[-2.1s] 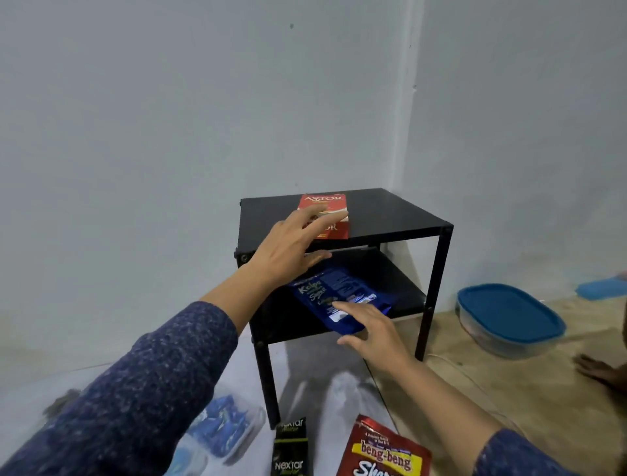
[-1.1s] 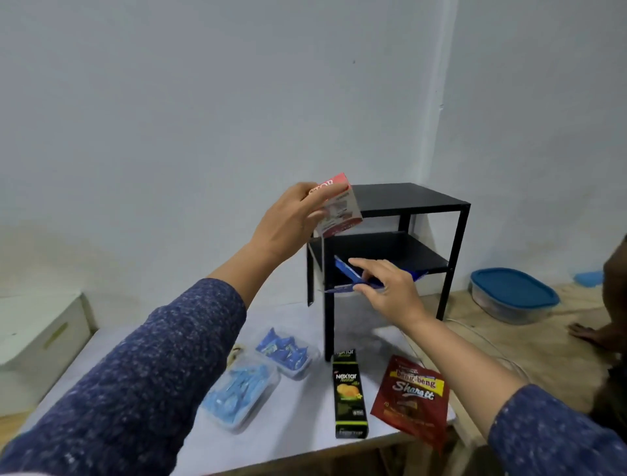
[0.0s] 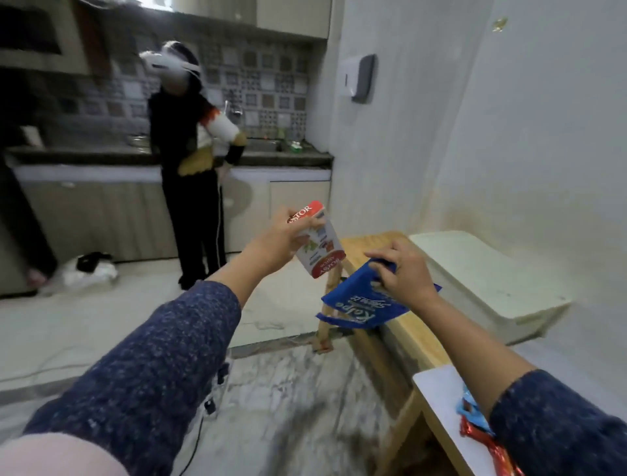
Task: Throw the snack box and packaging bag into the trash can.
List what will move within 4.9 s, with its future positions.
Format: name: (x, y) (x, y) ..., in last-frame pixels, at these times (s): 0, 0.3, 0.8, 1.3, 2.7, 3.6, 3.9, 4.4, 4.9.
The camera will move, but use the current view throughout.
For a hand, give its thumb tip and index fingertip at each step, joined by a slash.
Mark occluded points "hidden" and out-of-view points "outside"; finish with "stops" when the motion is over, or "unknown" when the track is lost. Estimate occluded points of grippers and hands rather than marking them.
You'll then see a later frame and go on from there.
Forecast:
red and white Astor snack box: (317, 240) (211, 247) (110, 284) (127, 339) hidden hidden hidden hidden hidden
blue Kalpa snack pouch: (367, 297) (275, 262) (165, 280) (160, 326) hidden hidden hidden hidden hidden
left hand: (306, 237)/(320, 220) (203, 248)/(213, 232) (103, 288)/(111, 274) (122, 341)/(127, 335) (246, 163)/(247, 156) outside unknown
right hand: (374, 264)/(368, 254) (276, 234)/(270, 229) (162, 259)/(157, 259) (152, 316)/(149, 318) (285, 178)/(300, 177) unknown

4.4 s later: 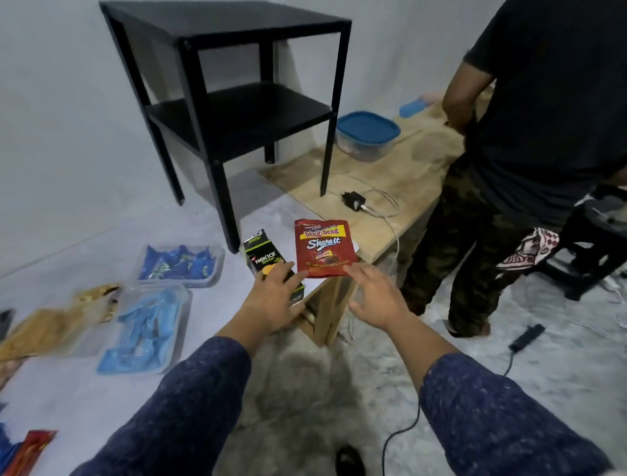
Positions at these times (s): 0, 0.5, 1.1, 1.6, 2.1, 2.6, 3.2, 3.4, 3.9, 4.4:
black Nextar snack box: (268, 261) (266, 265) (248, 269) outside hidden hidden hidden hidden hidden hidden
red Beng-Beng Share It pouch: (324, 246) (325, 243) (293, 259) (99, 373) hidden hidden hidden hidden hidden hidden
left hand: (304, 298)/(303, 265) (307, 311)/(300, 286) (256, 262)/(241, 225) outside unknown
right hand: (348, 297)/(346, 262) (337, 293)/(324, 262) (308, 237)/(283, 227) (40, 306)/(13, 323) unknown

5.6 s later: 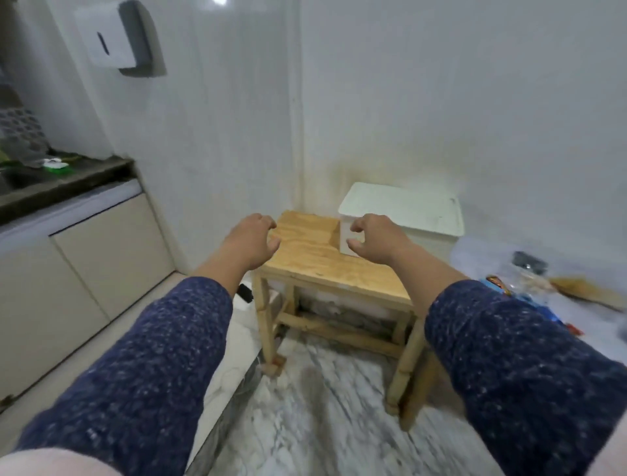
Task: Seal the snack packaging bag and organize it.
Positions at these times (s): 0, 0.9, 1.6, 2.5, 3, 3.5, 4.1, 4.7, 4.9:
clear zip bag of orange snack sticks: (578, 289) (578, 289) (578, 289) (624, 219) outside outside outside outside outside
left hand: (280, 236)/(273, 222) (589, 270)/(576, 258) (625, 310)/(621, 296) outside outside outside outside outside outside
right hand: (348, 238)/(353, 226) outside outside outside outside outside outside outside outside

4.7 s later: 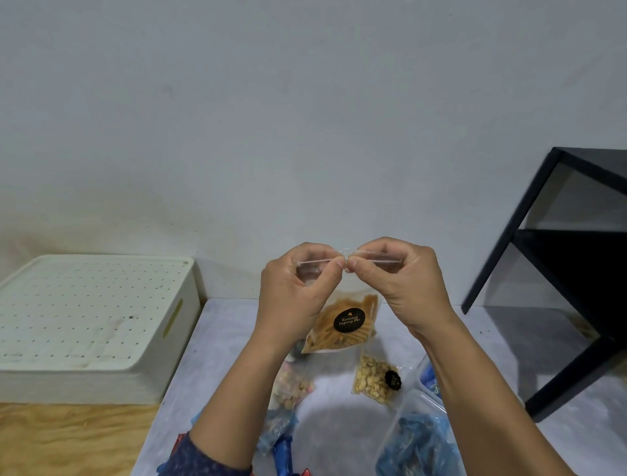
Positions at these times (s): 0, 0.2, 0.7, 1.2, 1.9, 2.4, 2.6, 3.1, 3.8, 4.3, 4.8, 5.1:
clear zip bag of orange snack sticks: (345, 308) (346, 301) (331, 306) (296, 315) (322, 300) (368, 286) (372, 282) (371, 280) (369, 295) stops
small clear zip bag of yellow nuts: (378, 379) (378, 379) (378, 379) (378, 379) (378, 379) (378, 379) (378, 379) (378, 379) (376, 362) (360, 342) (355, 334) (338, 310)
left hand: (343, 255)/(345, 258) (339, 242)/(337, 249) (329, 249)/(334, 249) (298, 252)/(303, 244) (327, 289)/(329, 271) (353, 292)/(360, 272) (360, 291)/(363, 269) (366, 302)/(363, 282) (373, 398)/(372, 359) (351, 358)/(346, 344) (349, 324)/(350, 323) (321, 289)/(329, 297)
right hand: (347, 260)/(350, 260) (343, 255)/(346, 255) (342, 250)/(344, 234) (328, 263)/(311, 244) (345, 283)/(338, 269) (377, 283)/(368, 274) (383, 281)/(371, 272) (394, 292)/(388, 275) (397, 364)/(391, 350) (381, 351)/(375, 337) (359, 301)/(358, 296) (346, 285)/(348, 274)

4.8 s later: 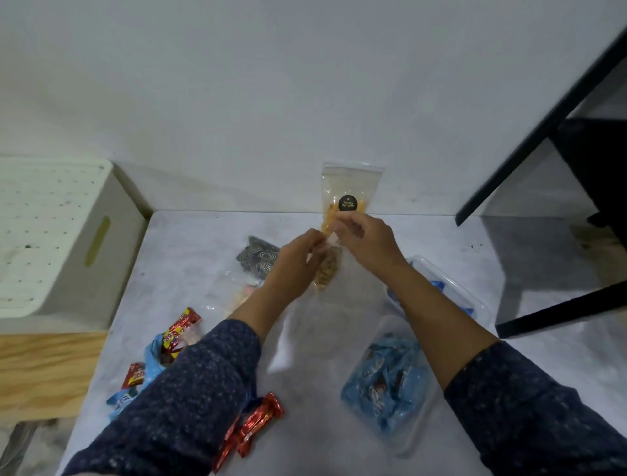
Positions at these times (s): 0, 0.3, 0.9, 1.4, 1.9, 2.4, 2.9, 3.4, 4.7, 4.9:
small clear zip bag of yellow nuts: (326, 260) (304, 238) (250, 237) (250, 233) (256, 236) (257, 244) (270, 256) (283, 249) (249, 228) (252, 212)
left hand: (320, 248)/(322, 247) (279, 210)/(290, 220) (190, 167)/(199, 170) (188, 169)/(189, 177) (227, 171)/(221, 169) (233, 174)/(230, 174) (263, 193)/(259, 192) (249, 168)/(240, 159) (204, 183)/(154, 138) (220, 219)/(209, 169)
right hand: (332, 222)/(333, 213) (312, 206)/(315, 189) (287, 174)/(280, 179) (294, 161)/(291, 168) (270, 169)/(270, 175) (269, 183)/(275, 182) (264, 198)/(268, 197) (274, 175)/(272, 155) (263, 206)/(228, 202) (263, 191)/(235, 183)

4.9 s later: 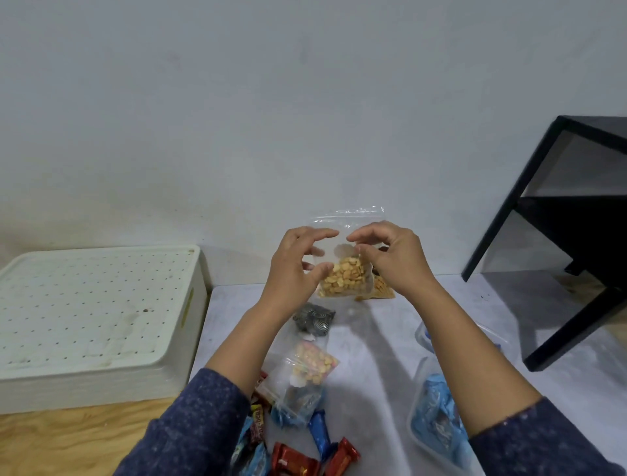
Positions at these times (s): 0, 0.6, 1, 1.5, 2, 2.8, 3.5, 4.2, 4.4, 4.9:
small clear zip bag of yellow nuts: (346, 261) (331, 281) (331, 284) (329, 279) (329, 279) hidden hidden hidden hidden hidden
clear zip bag of dark swirl cookies: (312, 320) (312, 320) (312, 320) (312, 320) (308, 325) (314, 307) (341, 292) (341, 297) (340, 294) (342, 301)
left hand: (332, 264)/(340, 231) (320, 281)/(326, 259) (319, 283)/(325, 261) (301, 318)/(298, 299) (293, 334)/(291, 330) (297, 255)/(290, 254) (303, 222)/(313, 222) (309, 222)/(316, 226) (319, 228)/(322, 228) (340, 233)/(334, 232)
right hand: (357, 246)/(349, 239) (341, 263)/(333, 262) (343, 266)/(334, 263) (328, 318)/(324, 297) (303, 355)/(307, 342) (320, 265)/(327, 240) (396, 220)/(398, 225) (383, 222)/(386, 230) (376, 228)/(381, 231) (360, 235)/(363, 235)

